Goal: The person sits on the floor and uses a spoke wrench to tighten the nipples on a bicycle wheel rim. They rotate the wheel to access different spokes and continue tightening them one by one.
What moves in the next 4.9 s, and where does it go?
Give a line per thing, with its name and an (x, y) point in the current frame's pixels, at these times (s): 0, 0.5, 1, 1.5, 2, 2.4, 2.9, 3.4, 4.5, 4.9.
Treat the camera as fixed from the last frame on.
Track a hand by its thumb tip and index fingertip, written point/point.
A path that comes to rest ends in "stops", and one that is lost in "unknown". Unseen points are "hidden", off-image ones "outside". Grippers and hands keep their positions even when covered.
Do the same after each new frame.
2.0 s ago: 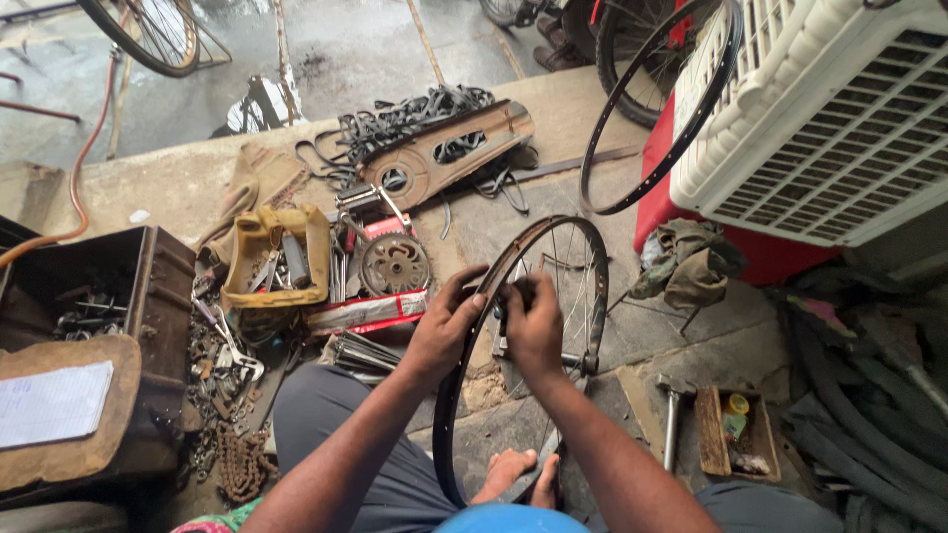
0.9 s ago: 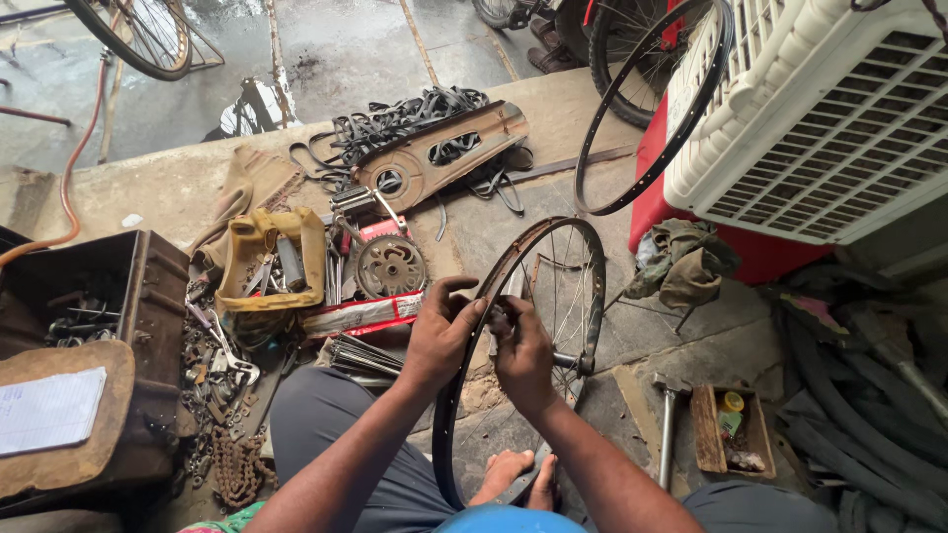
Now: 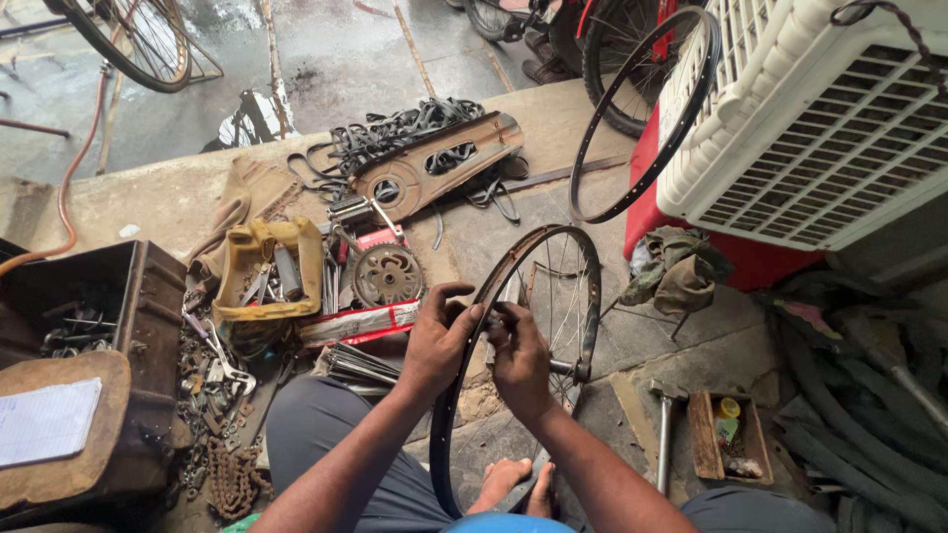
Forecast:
round metal spoke wrench: (499, 324) (503, 310) (507, 310) (503, 315) (539, 282) (514, 282) (521, 280) (520, 279) (516, 277) (528, 285)
left hand: (479, 310)/(473, 290) (479, 310)/(473, 288) (481, 311)/(478, 290) (481, 308)/(478, 301) (484, 292)/(462, 311) (476, 302)/(459, 298) (475, 310)/(470, 300) (469, 308)/(461, 305) (547, 428)/(543, 410) (527, 271)/(513, 271)
right hand: (494, 323)/(501, 308) (510, 305)/(504, 303) (507, 302)/(505, 297) (504, 308)/(499, 307) (546, 279)/(544, 273) (508, 288)/(508, 281) (507, 280)/(511, 281) (507, 281)/(509, 284) (511, 278)/(511, 283) (526, 284)/(525, 281)

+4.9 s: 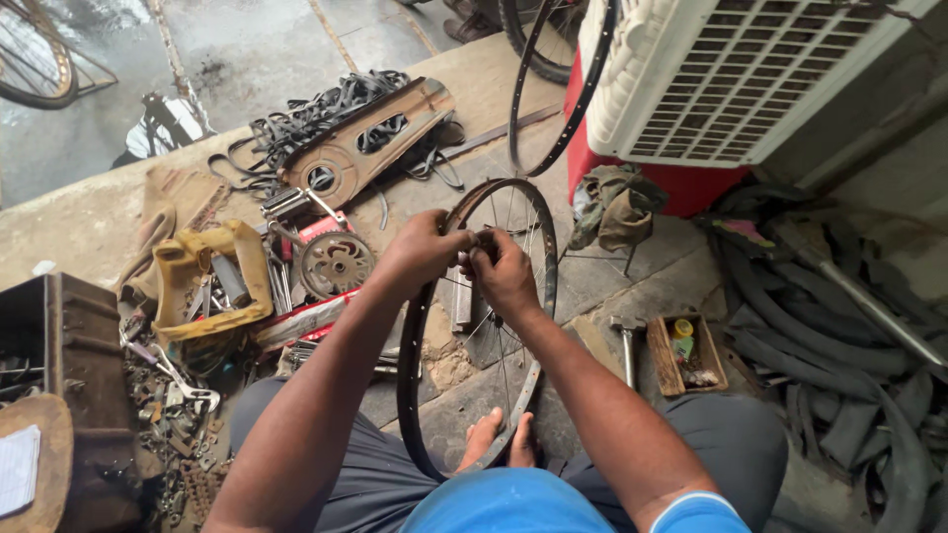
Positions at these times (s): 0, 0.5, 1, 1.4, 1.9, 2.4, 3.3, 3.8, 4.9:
rusty spoked bicycle wheel: (480, 326) (514, 290) (492, 306) (474, 307) (496, 271) (487, 281) (456, 308) (449, 305) (447, 299)
round metal spoke wrench: (477, 247) (580, 247) (551, 266) (492, 286) (540, 280) (545, 293) (499, 333) (471, 298) (413, 286)
left hand: (471, 233)/(459, 236) (506, 311)/(495, 265) (483, 292)/(488, 284) (453, 260)/(466, 268) (469, 275)/(478, 264) (438, 279)/(454, 274) (404, 294)/(419, 288) (399, 282)/(412, 275) (392, 276)/(395, 258)
right hand: (474, 247)/(473, 244) (586, 246)/(586, 241) (553, 263)/(552, 261) (499, 281)/(493, 275) (546, 280)/(541, 272) (548, 289)/(546, 282) (497, 340)/(503, 333) (470, 319)/(479, 300) (398, 299)/(412, 282)

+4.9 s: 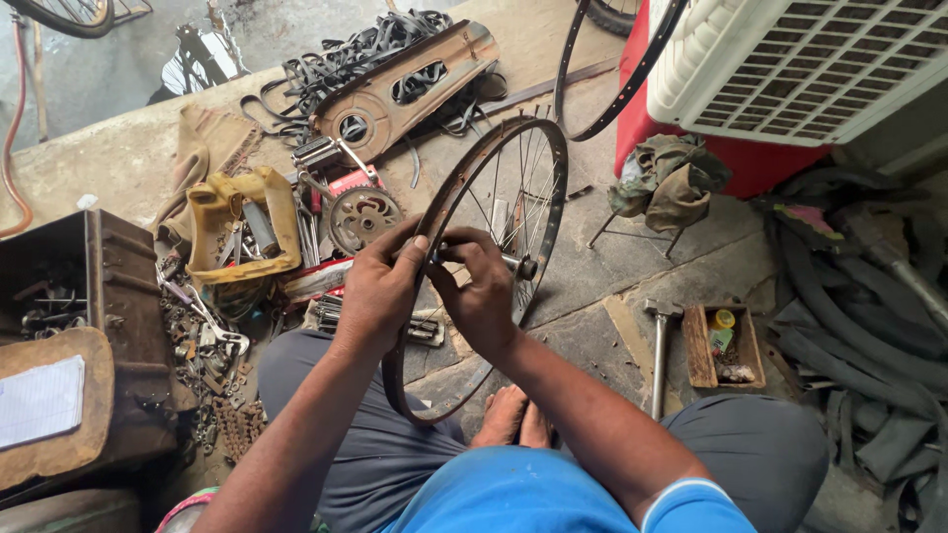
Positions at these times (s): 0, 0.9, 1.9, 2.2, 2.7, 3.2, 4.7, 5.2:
rusty spoked bicycle wheel: (477, 269) (484, 275) (498, 277) (496, 276) (495, 280) (491, 298) (489, 284) (508, 274)
round metal spoke wrench: (443, 253) (456, 252) (471, 255) (476, 256) (506, 214) (549, 156) (562, 223) (544, 252)
left hand: (421, 242)/(426, 222) (441, 237)/(443, 218) (458, 243)/(466, 221) (457, 239)/(463, 219) (461, 242)/(464, 219) (499, 260)/(504, 235) (496, 187)/(499, 199) (487, 219)/(492, 207)
right hand: (426, 266)/(442, 249) (444, 258)/(457, 249) (481, 234)/(475, 256) (473, 276)/(472, 244) (478, 250)/(465, 254) (560, 160)/(558, 147) (564, 230)/(561, 212) (525, 270)/(546, 253)

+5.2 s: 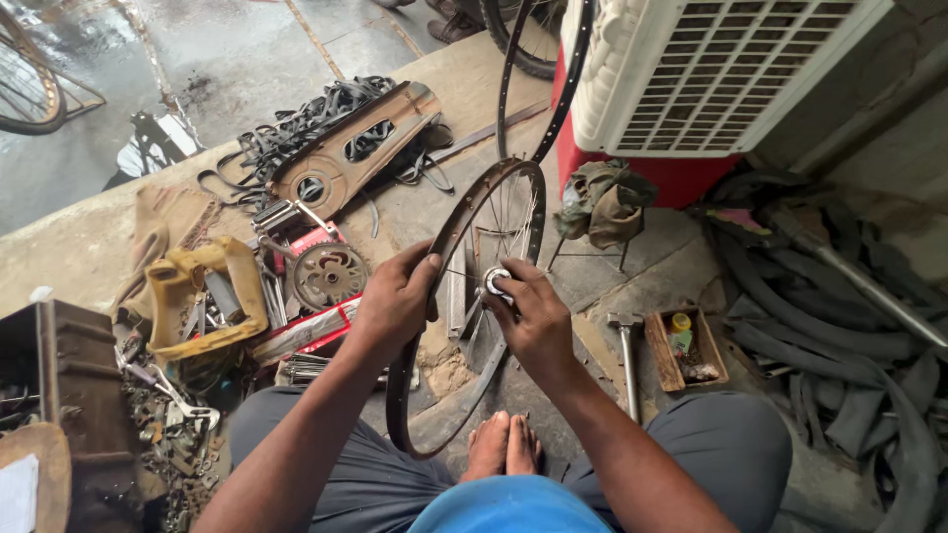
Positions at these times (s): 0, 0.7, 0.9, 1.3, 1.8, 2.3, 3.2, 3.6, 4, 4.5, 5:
rusty spoked bicycle wheel: (467, 306) (451, 308) (450, 308) (452, 309) (451, 310) (454, 312) (443, 310) (438, 308) (442, 308) (445, 308) (451, 307)
round metal spoke wrench: (498, 281) (451, 278) (449, 279) (441, 280) (423, 284) (432, 279) (454, 276) (474, 287) (484, 291) (470, 291) (440, 290)
left hand: (438, 257)/(444, 246) (406, 265)/(412, 254) (406, 265)/(410, 254) (408, 268)/(411, 256) (404, 270)/(405, 255) (412, 271)/(414, 256) (389, 269)/(388, 254) (378, 273)/(380, 260) (386, 274)/(389, 260) (393, 274)/(394, 261) (405, 274)/(408, 259)
right hand: (483, 301)/(499, 282) (432, 293)/(451, 277) (430, 294)/(451, 277) (426, 297)/(444, 281) (413, 291)/(427, 279) (416, 290)/(430, 283) (445, 291)/(455, 274) (471, 306)/(475, 284) (479, 311)/(483, 290) (471, 308)/(472, 290) (444, 299)/(440, 287)

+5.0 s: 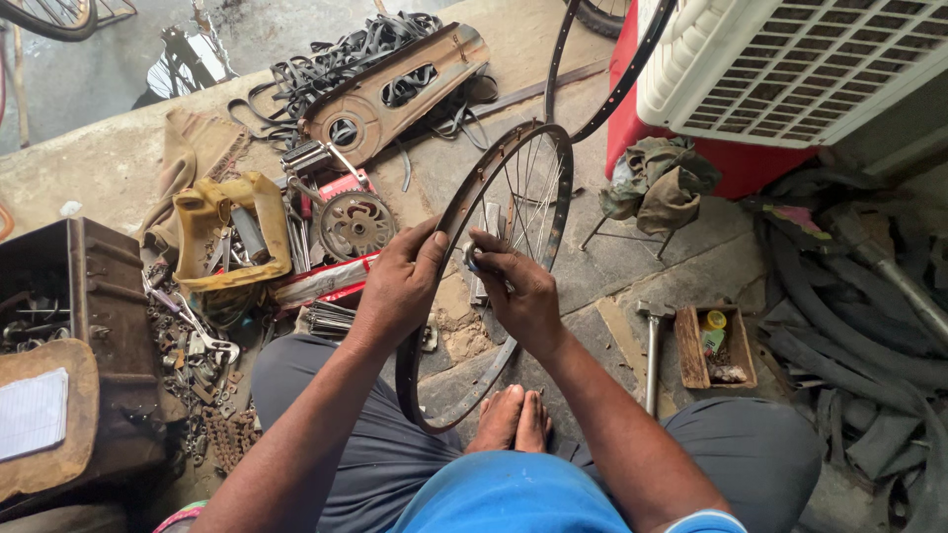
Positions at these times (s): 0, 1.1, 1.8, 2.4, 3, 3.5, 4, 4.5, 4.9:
rusty spoked bicycle wheel: (484, 277) (492, 283) (501, 283) (494, 283) (492, 287) (499, 289) (512, 296) (513, 296) (501, 307)
round metal spoke wrench: (474, 258) (475, 257) (494, 253) (493, 238) (484, 250) (491, 258) (545, 249) (626, 235) (535, 161)
left hand: (442, 237)/(445, 220) (456, 238)/(458, 220) (475, 243)/(476, 222) (461, 242)/(465, 223) (457, 242)/(465, 224) (468, 247)/(473, 229) (496, 265)/(502, 245) (507, 261)/(508, 232) (491, 281)/(496, 268)
right hand: (477, 267)/(475, 254) (460, 258)/(479, 259) (481, 253)/(493, 243) (487, 245)/(489, 225) (480, 249)/(480, 245) (494, 256)/(476, 254) (519, 258)/(520, 252) (620, 229)/(623, 221) (535, 159)/(521, 149)

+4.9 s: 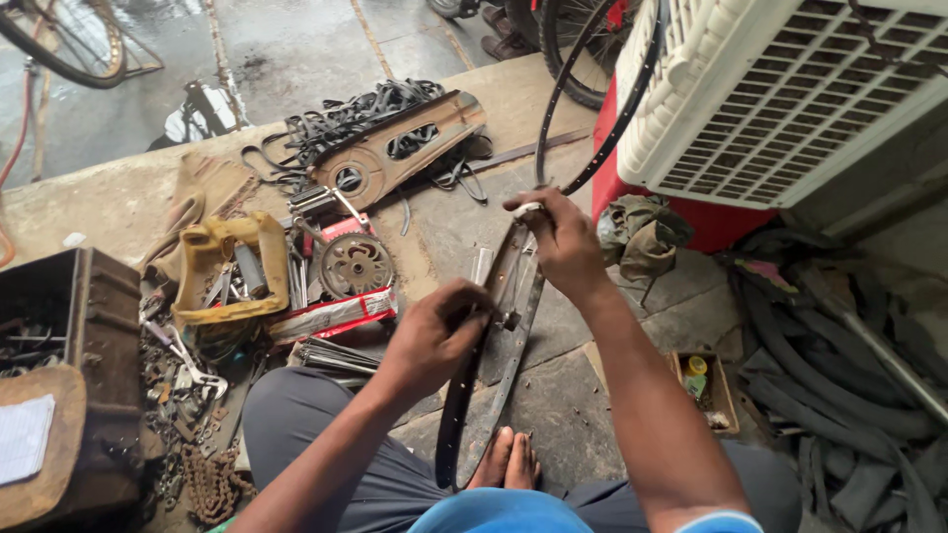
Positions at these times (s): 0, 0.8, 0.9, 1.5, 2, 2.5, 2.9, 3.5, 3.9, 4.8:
rusty spoked bicycle wheel: (493, 343) (488, 337) (491, 337) (497, 338) (473, 326) (465, 321) (461, 320) (461, 320) (460, 322) (459, 329)
round metal spoke wrench: (527, 210) (516, 225) (523, 231) (555, 312) (502, 282) (477, 283) (471, 285) (457, 288) (447, 270) (455, 267)
left hand: (485, 317)/(490, 305) (496, 246)/(489, 228) (506, 244)/(504, 238) (521, 266)/(519, 263) (471, 245)/(468, 232) (450, 243)/(447, 230) (443, 245)/(440, 231) stops
right hand: (527, 208)/(515, 199) (513, 222)/(506, 210) (525, 228)/(520, 214) (559, 309)/(552, 303) (487, 295)/(503, 279) (458, 296)/(478, 282) (451, 298)/(471, 283) (442, 299)/(455, 287) (433, 275)/(452, 270) (450, 275)/(460, 259)

